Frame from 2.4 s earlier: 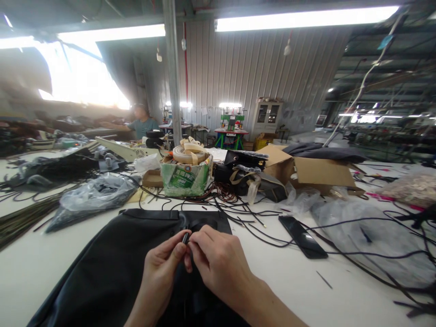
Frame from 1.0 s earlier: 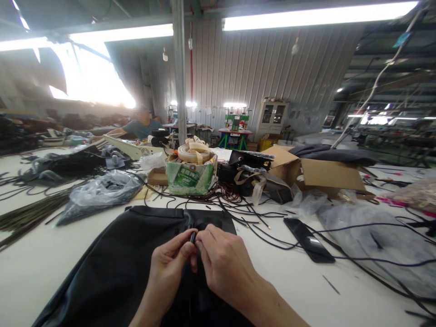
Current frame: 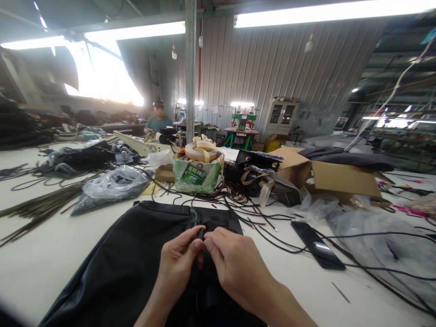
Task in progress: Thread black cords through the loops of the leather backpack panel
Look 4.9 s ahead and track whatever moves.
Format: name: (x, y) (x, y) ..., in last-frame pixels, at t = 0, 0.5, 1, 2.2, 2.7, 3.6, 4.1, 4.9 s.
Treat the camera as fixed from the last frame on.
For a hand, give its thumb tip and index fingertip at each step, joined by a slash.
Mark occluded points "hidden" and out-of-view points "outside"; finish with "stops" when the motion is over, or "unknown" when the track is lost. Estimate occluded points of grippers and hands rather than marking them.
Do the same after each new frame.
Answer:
left hand: (203, 239)/(204, 228) (203, 240)/(205, 230) (203, 241)/(207, 232) (205, 242)/(207, 228) (205, 244)/(206, 226) (205, 242)/(204, 224) (194, 232)/(202, 243) (199, 239)/(193, 261)
right hand: (210, 243)/(209, 257) (213, 245)/(209, 254) (216, 244)/(212, 256) (214, 244)/(207, 244) (212, 247)/(200, 228) (208, 241)/(201, 231) (209, 245)/(202, 227) (208, 256)/(203, 251)

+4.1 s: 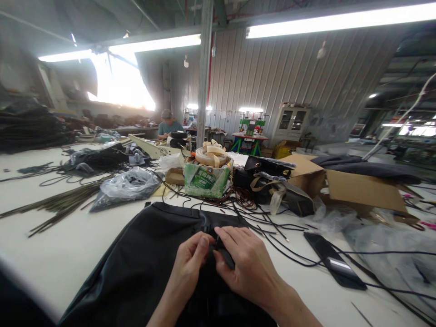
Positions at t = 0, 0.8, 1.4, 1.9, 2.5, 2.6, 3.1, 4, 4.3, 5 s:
black cord: (214, 242) (212, 244) (214, 246) (214, 246) (214, 239) (213, 239) (211, 238) (208, 246) (212, 249) (203, 255)
left hand: (207, 235)/(213, 248) (211, 243)/(205, 265) (195, 232)/(211, 248) (210, 241)/(208, 257) (216, 243)/(213, 237) (216, 242)/(212, 241) (212, 240)/(213, 249) (197, 236)/(200, 246) (200, 239)/(202, 252) (183, 242)/(179, 249)
right hand: (221, 250)/(214, 231) (220, 261)/(214, 255) (219, 254)/(216, 250) (220, 256)/(219, 254) (220, 254)/(214, 243) (220, 254)/(213, 241) (214, 256)/(209, 236) (216, 260)/(212, 249) (226, 272)/(221, 259) (237, 276)/(231, 263)

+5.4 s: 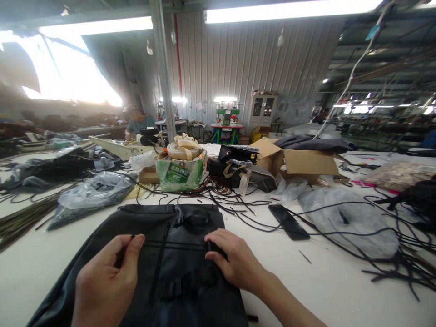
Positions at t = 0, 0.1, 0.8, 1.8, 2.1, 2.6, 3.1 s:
black cord: (174, 245) (174, 247) (178, 245) (190, 242) stops
left hand: (143, 237)/(139, 250) (143, 240)/(138, 252) (151, 237)/(144, 257) (133, 252)/(128, 249) (140, 272)/(138, 263) (132, 297)/(140, 276) (163, 322)/(189, 291)
right hand: (209, 256)/(204, 245) (208, 256)/(204, 245) (212, 264)/(208, 229) (231, 224)/(224, 221) (218, 245)/(212, 234) outside/(192, 308) (210, 249)/(211, 244)

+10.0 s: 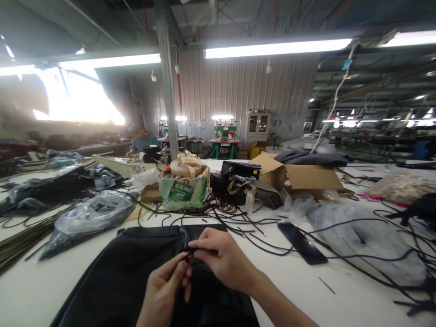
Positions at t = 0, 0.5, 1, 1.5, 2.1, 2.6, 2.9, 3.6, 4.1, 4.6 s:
right hand: (197, 254)/(186, 248) (198, 249)/(192, 248) (197, 254)/(191, 253) (197, 254)/(192, 258) (196, 258)/(194, 262) (195, 259)/(192, 264) (195, 260)/(193, 263) (196, 254)/(190, 257) (196, 258)/(188, 260) (196, 260)/(190, 262)

